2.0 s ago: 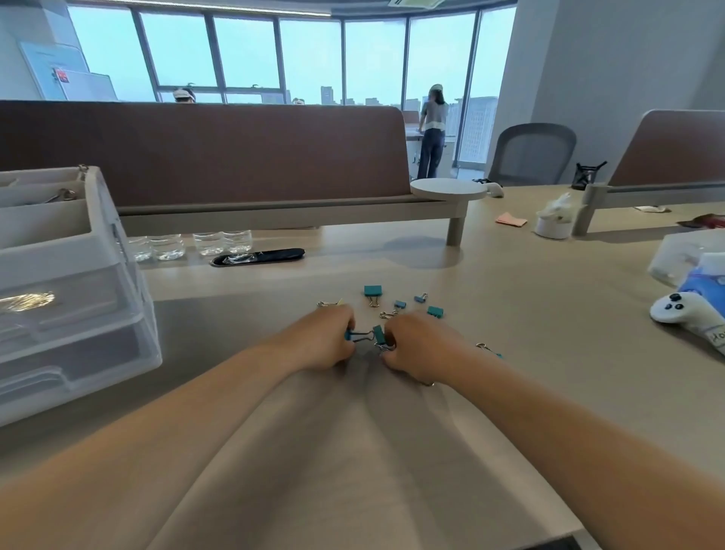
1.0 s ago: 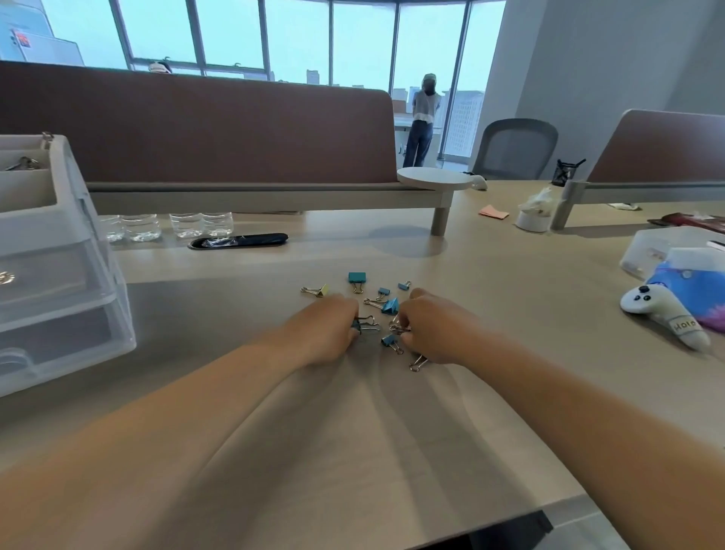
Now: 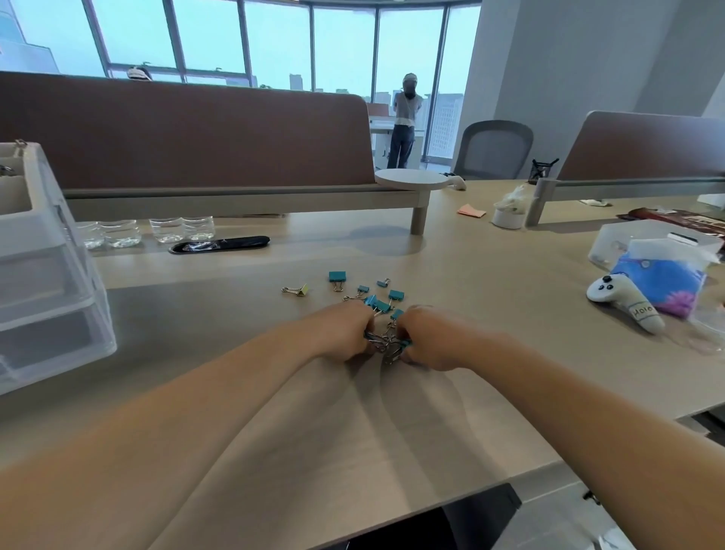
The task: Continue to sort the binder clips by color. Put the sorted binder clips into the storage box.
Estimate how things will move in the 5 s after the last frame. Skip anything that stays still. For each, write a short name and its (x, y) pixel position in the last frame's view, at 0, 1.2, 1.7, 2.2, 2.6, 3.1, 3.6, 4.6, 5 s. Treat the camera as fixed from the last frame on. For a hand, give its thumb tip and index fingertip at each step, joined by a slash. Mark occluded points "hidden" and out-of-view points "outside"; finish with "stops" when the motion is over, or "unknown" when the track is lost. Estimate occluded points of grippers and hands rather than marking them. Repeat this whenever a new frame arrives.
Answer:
bunch of teal binder clips: (374, 339) (200, 313) outside outside outside outside hidden hidden hidden
bunch of teal binder clips: (395, 349) (228, 333) outside outside hidden hidden hidden hidden hidden
left hand: (373, 344)/(371, 332) (202, 320)/(202, 321) outside outside outside (216, 271)/(234, 279) (381, 311)/(384, 294) (381, 321)/(381, 310) (371, 306)/(382, 307)
right hand: (405, 348)/(407, 341) (238, 334)/(238, 344) outside outside outside (268, 275)/(253, 288) (422, 314)/(414, 310) (423, 314)/(418, 308) (421, 304)/(412, 306)

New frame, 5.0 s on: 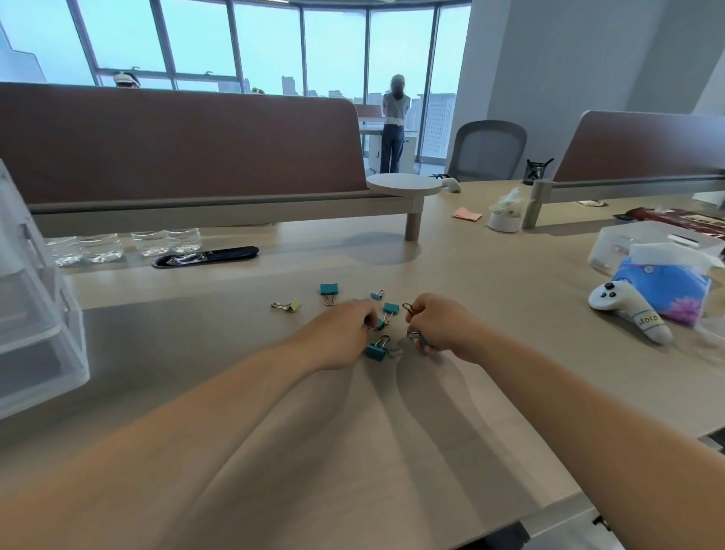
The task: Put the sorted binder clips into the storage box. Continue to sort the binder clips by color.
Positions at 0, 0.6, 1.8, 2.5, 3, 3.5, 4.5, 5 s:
bunch of teal binder clips: (370, 323) (375, 335) (360, 318) (157, 296) outside outside outside hidden
bunch of teal binder clips: (416, 330) (386, 319) (389, 317) (187, 323) outside outside hidden hidden
small teal binder clips: (377, 295) (377, 295) (377, 295) hidden hidden hidden hidden (385, 310)
left hand: (364, 323)/(376, 324) (379, 340)/(369, 338) (365, 329)/(363, 313) (142, 300)/(121, 316) outside outside (181, 269)/(197, 278) (340, 308)/(341, 306)
right hand: (418, 319)/(407, 321) (379, 319)/(389, 312) (390, 322)/(399, 316) (174, 314)/(179, 321) outside outside (204, 259)/(195, 285) (391, 302)/(392, 306)

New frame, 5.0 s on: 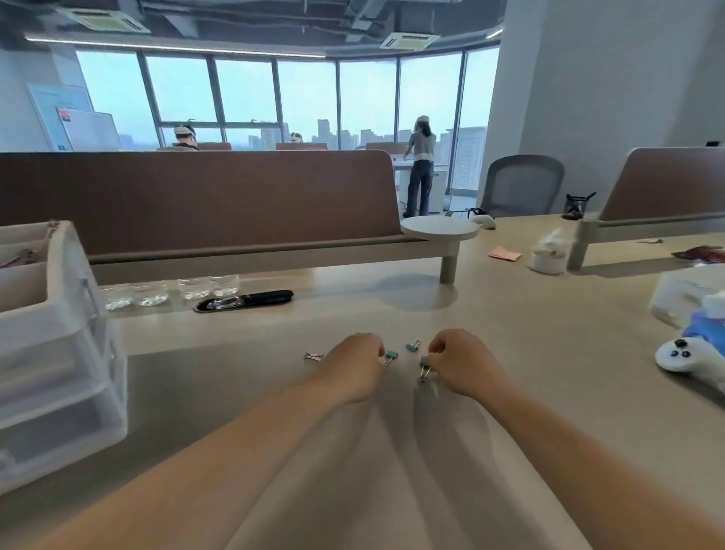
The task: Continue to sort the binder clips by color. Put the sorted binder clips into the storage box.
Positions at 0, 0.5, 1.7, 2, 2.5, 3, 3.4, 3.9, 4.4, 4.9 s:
large teal binder clip: (363, 338) (363, 338) (369, 344) (368, 350) (372, 364) (365, 365) (270, 355) outside outside hidden
small teal binder clips: (425, 367) (416, 346) hidden hidden hidden hidden (302, 353) outside outside hidden
left hand: (378, 364)/(378, 361) (393, 352)/(391, 353) (370, 340)/(371, 339) (369, 340)/(367, 337) (372, 352)/(377, 350) (363, 357)/(362, 351) (268, 340)/(262, 358) outside outside outside
right hand: (431, 358)/(431, 362) (425, 351)/(429, 351) (388, 340)/(395, 338) (387, 340)/(396, 337) (392, 349)/(395, 348) (382, 349)/(389, 358) (302, 342)/(299, 352) outside outside outside

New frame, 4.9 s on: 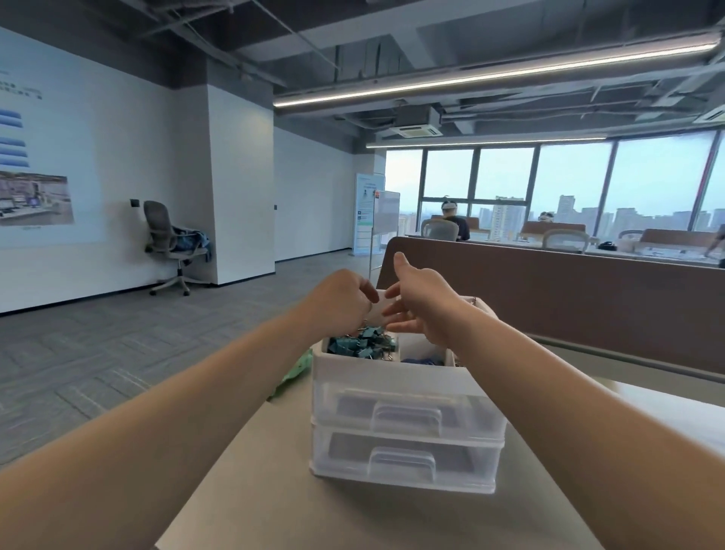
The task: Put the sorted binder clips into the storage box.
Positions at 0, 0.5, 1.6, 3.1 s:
yellow binder clip: (686, 519) (686, 519) (671, 506) (419, 303)
left hand: (363, 304)/(376, 305) (562, 362)/(570, 376) (654, 489)/(660, 499) (403, 287)/(414, 279)
right hand: (398, 253)/(387, 293) (582, 331)/(566, 378) (701, 519)/(708, 537) (426, 291)/(427, 302)

